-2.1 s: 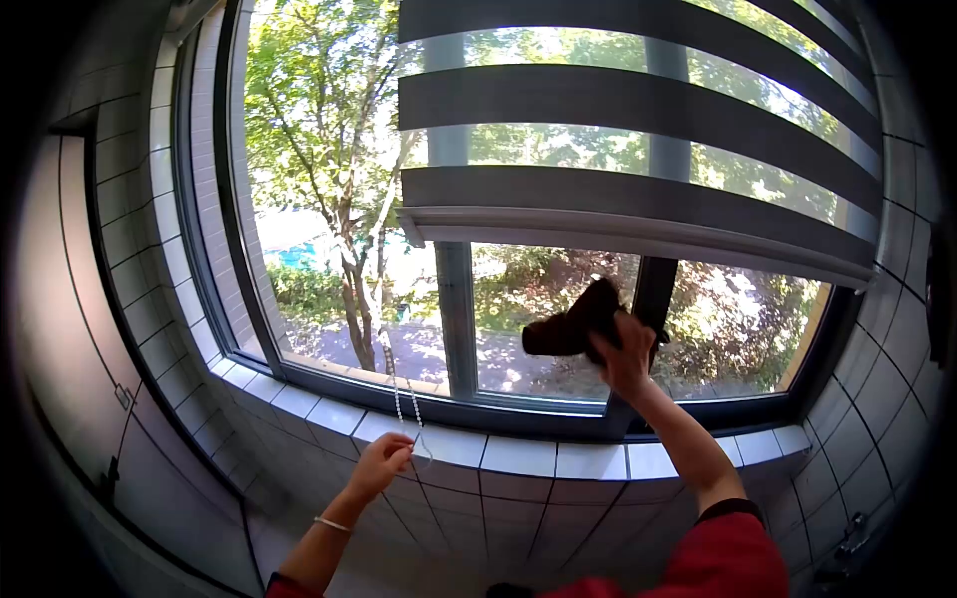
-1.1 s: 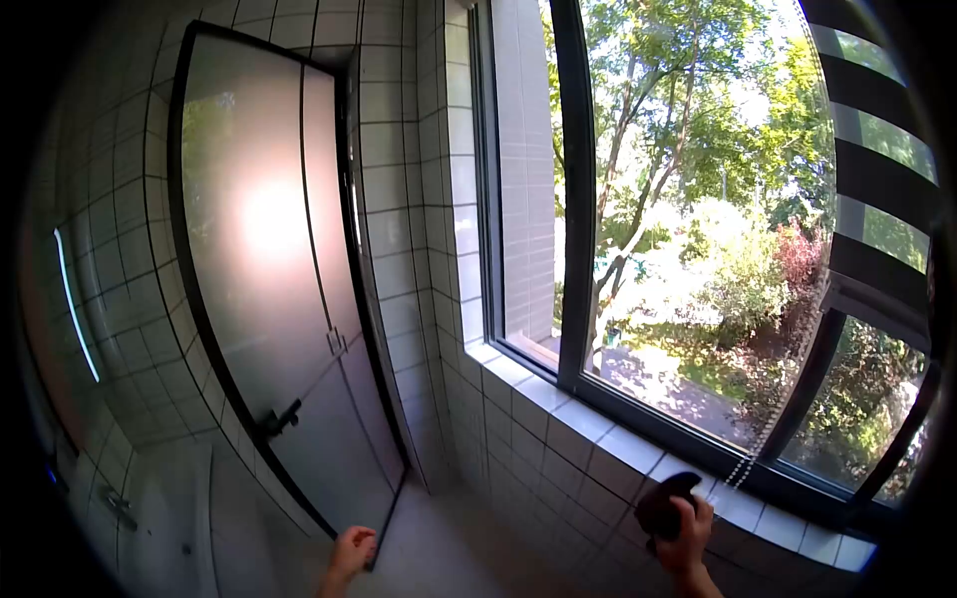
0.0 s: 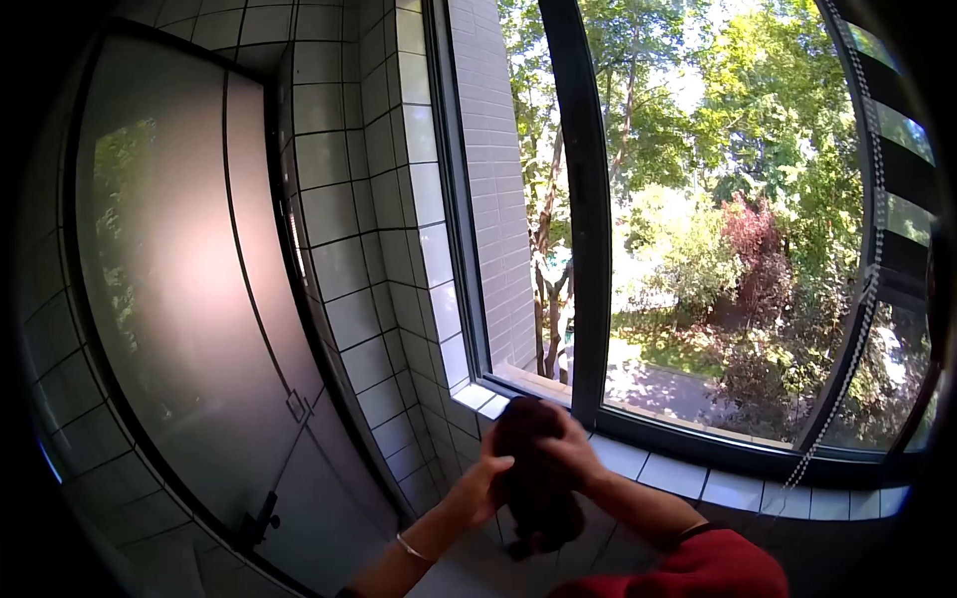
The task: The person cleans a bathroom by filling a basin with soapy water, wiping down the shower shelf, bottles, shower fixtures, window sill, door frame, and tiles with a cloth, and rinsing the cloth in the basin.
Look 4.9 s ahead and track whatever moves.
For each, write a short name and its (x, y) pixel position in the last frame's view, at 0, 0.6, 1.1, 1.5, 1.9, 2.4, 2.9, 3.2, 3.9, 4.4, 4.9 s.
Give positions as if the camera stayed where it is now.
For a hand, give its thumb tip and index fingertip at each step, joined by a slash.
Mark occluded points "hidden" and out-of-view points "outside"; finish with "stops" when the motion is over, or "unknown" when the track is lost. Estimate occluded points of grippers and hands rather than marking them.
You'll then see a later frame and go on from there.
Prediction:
dark brown cloth: (537, 475) (491, 377) (426, 336) (377, 342) (367, 313) (344, 211) (355, 71) (317, 104) (378, 334) (370, 48) (383, 210)
left hand: (516, 461)/(506, 421) (508, 301)/(508, 287) (384, 307)/(397, 299) (374, 279)/(383, 274) (349, 300)/(354, 277) (345, 299)/(314, 281) (345, 299)/(314, 284) (347, 301)/(315, 286) (327, 298)/(316, 288) (344, 299)/(316, 286) (342, 301)/(314, 288)
right hand: (535, 430)/(534, 401) (518, 324)/(532, 304) (471, 287)/(466, 277) (395, 288)/(394, 282) (390, 285)/(372, 277) (333, 205)/(335, 191) (342, 57)/(349, 49) (291, 84)/(300, 71) (367, 336)/(367, 318) (351, 42)/(358, 30) (388, 207)/(387, 206)

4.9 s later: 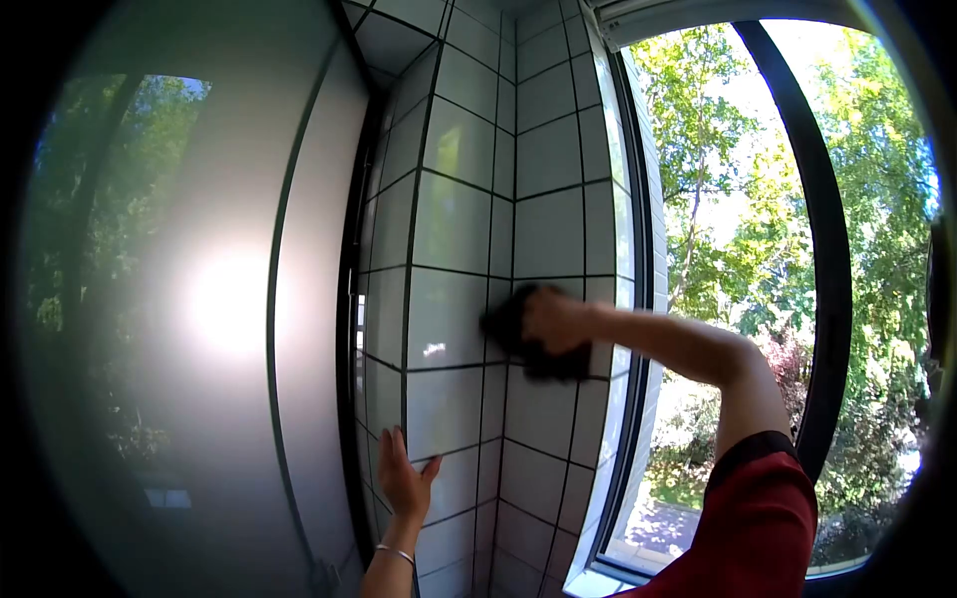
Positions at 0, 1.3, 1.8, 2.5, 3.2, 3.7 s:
dark brown cloth: (535, 335) (531, 224) (564, 510) (759, 432) (650, 146) (806, 277)
left hand: (440, 463)/(397, 434) (436, 458)/(395, 432) (543, 515)/(536, 496) (615, 376)/(593, 354) (610, 423)/(621, 385) (611, 423)/(621, 388)
right hand: (549, 333)/(540, 330) (541, 263)/(543, 266) (578, 379)/(552, 365) (760, 397)/(754, 378) (654, 119)/(656, 114) (791, 203)/(789, 203)

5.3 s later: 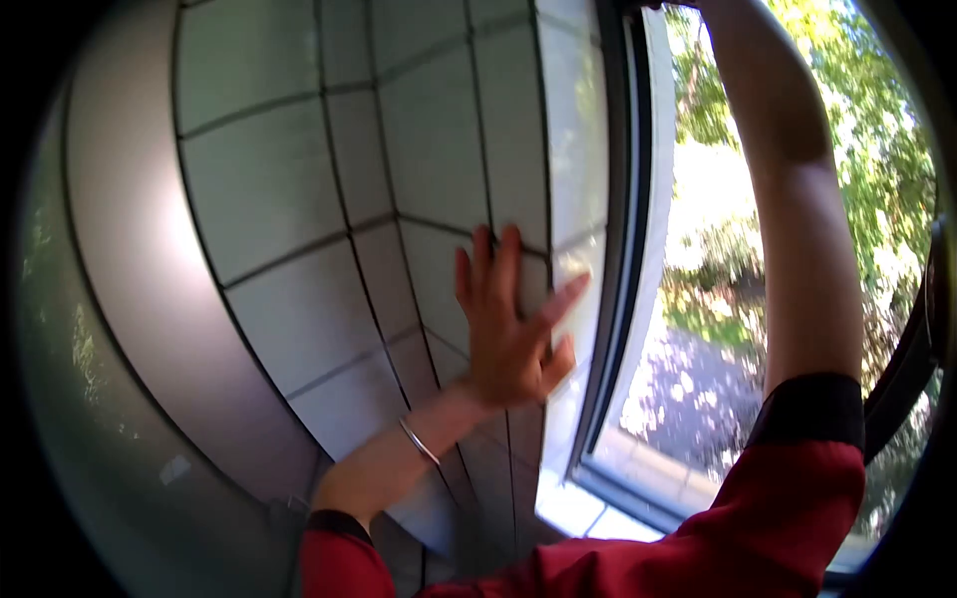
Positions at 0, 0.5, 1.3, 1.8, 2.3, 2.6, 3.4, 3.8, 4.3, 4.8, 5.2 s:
dark brown cloth: hidden (618, 419) (561, 570) (613, 567) outside hidden hidden hidden hidden hidden hidden

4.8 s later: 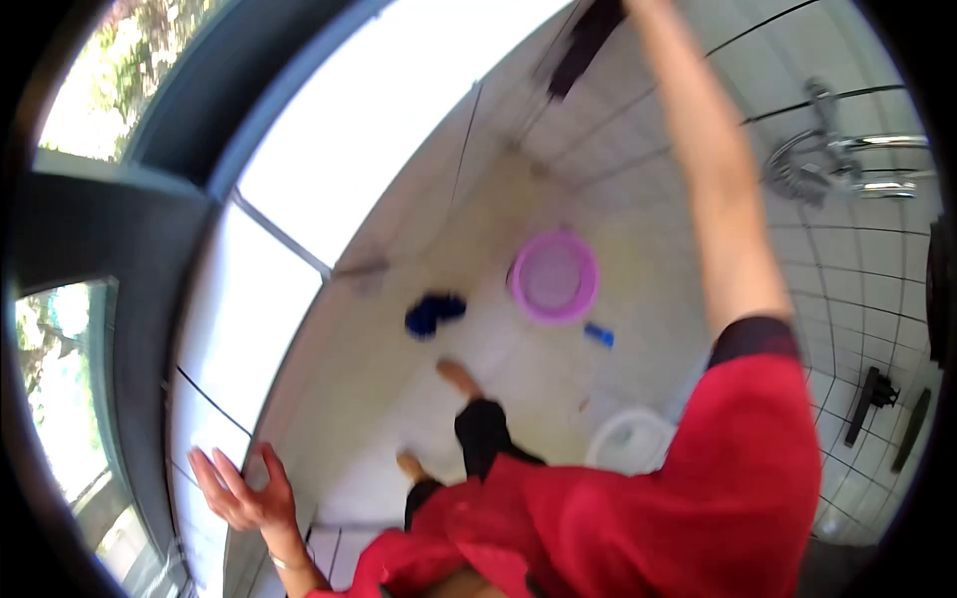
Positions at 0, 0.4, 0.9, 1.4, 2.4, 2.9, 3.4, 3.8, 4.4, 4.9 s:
dark brown cloth: (586, 45) (589, 205) (711, 36) (648, 164) (587, 268) (581, 255) (574, 251) (562, 256) (546, 264) (546, 264)
left hand: (246, 448)/(208, 448) (248, 451)/(211, 456) (228, 460)/(201, 460) (215, 432)/(188, 428) outside outside (525, 562)/(522, 560) (515, 508)/(508, 503) (542, 405)/(538, 398) (558, 390)/(554, 384)
right hand: outside (625, 143)/(620, 144) (672, 17)/(663, 2) (661, 139)/(654, 142) (597, 266)/(590, 256) (596, 256)/(586, 245) (599, 253)/(589, 243) (589, 262)/(580, 256) (615, 326)/(615, 311) (603, 340)/(611, 332)

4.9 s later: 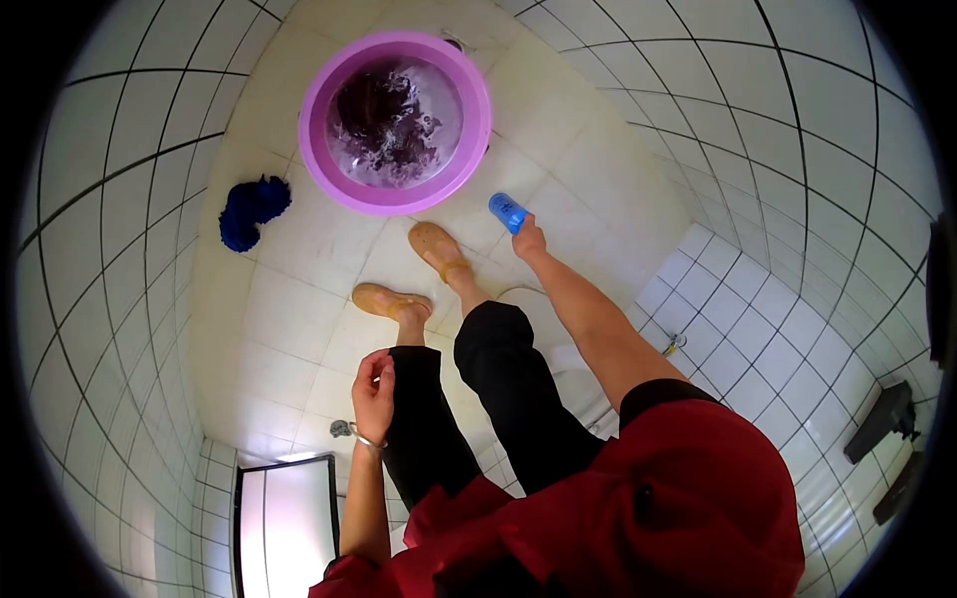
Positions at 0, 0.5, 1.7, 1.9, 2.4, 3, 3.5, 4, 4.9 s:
pink plastic bucket: (395, 123) (395, 123) (395, 123) (395, 123) (394, 127) (377, 130) (373, 140) (301, 277) (343, 585)
blue plastic bottle: (508, 212) (509, 219) (334, 371) (330, 386) (313, 393) (288, 328) (311, 436) (445, 577) outside
left hand: (389, 367)/(386, 352) (414, 346)/(410, 328) (387, 381)/(360, 347) (360, 397)/(328, 366) (335, 393)/(297, 378) (306, 327)/(271, 316) (330, 431)/(300, 427) (448, 572)/(439, 574) outside
right hand: (516, 233)/(530, 218) (521, 240)/(517, 225) (370, 406)/(363, 379) (309, 380)/(314, 367) (301, 155)/(314, 135) (353, 132)/(351, 108) (376, 136)/(395, 133) (275, 273)/(278, 265) (334, 562)/(335, 563)

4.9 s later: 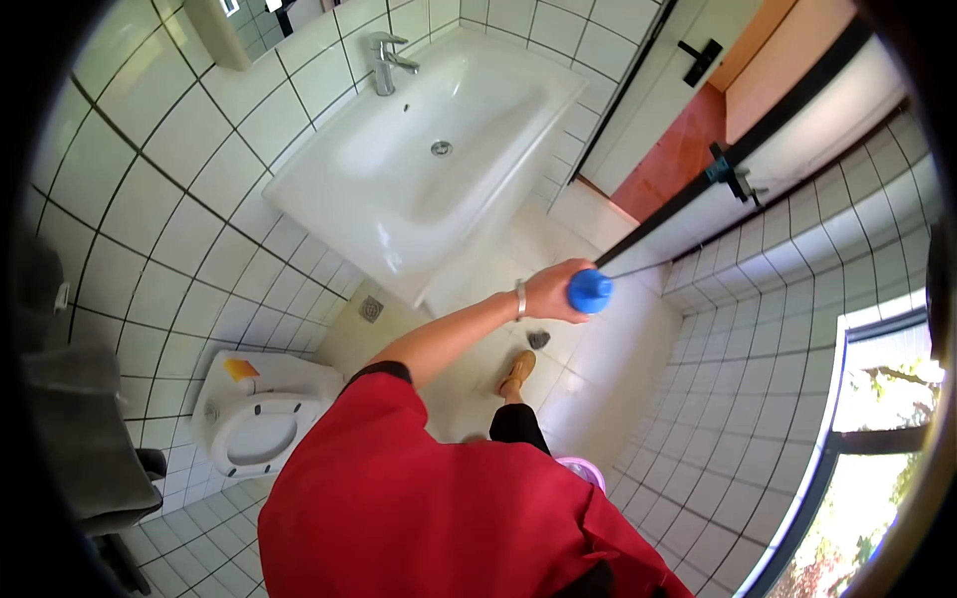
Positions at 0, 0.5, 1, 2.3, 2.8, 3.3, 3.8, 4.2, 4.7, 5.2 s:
pink plastic bucket: (582, 472) (601, 360) (618, 326) (614, 300) (617, 280) (645, 241) (686, 172) (699, 152) (698, 165) (710, 169)
blue plastic bottle: (588, 290) (689, 179) (696, 197) (603, 165) (634, 156) (655, 134) (673, 127) (681, 112) (667, 109) (672, 95)
black-framed frosted glass door: (778, 149) (751, 159) (730, 212) (755, 297) (755, 297) (755, 297) (755, 297) (755, 297) hidden hidden
left hand: (585, 317)/(593, 277) (677, 197)/(686, 168) (682, 212)/(697, 194) (601, 175)/(605, 158) (632, 163)/(637, 152) (654, 141)/(659, 130) (676, 134)/(672, 122) (686, 120)/(680, 106) (671, 114)/(664, 105) (674, 99)/(671, 91)
right hand: (583, 450)/(579, 458) (598, 334)/(598, 342) (592, 297)/(594, 305) (592, 254)/(589, 261) (624, 263)/(620, 266) (646, 237)/(642, 240) (690, 176)/(689, 178) (701, 157)/(701, 158) (708, 169)/(709, 169) (718, 174)/(717, 174)

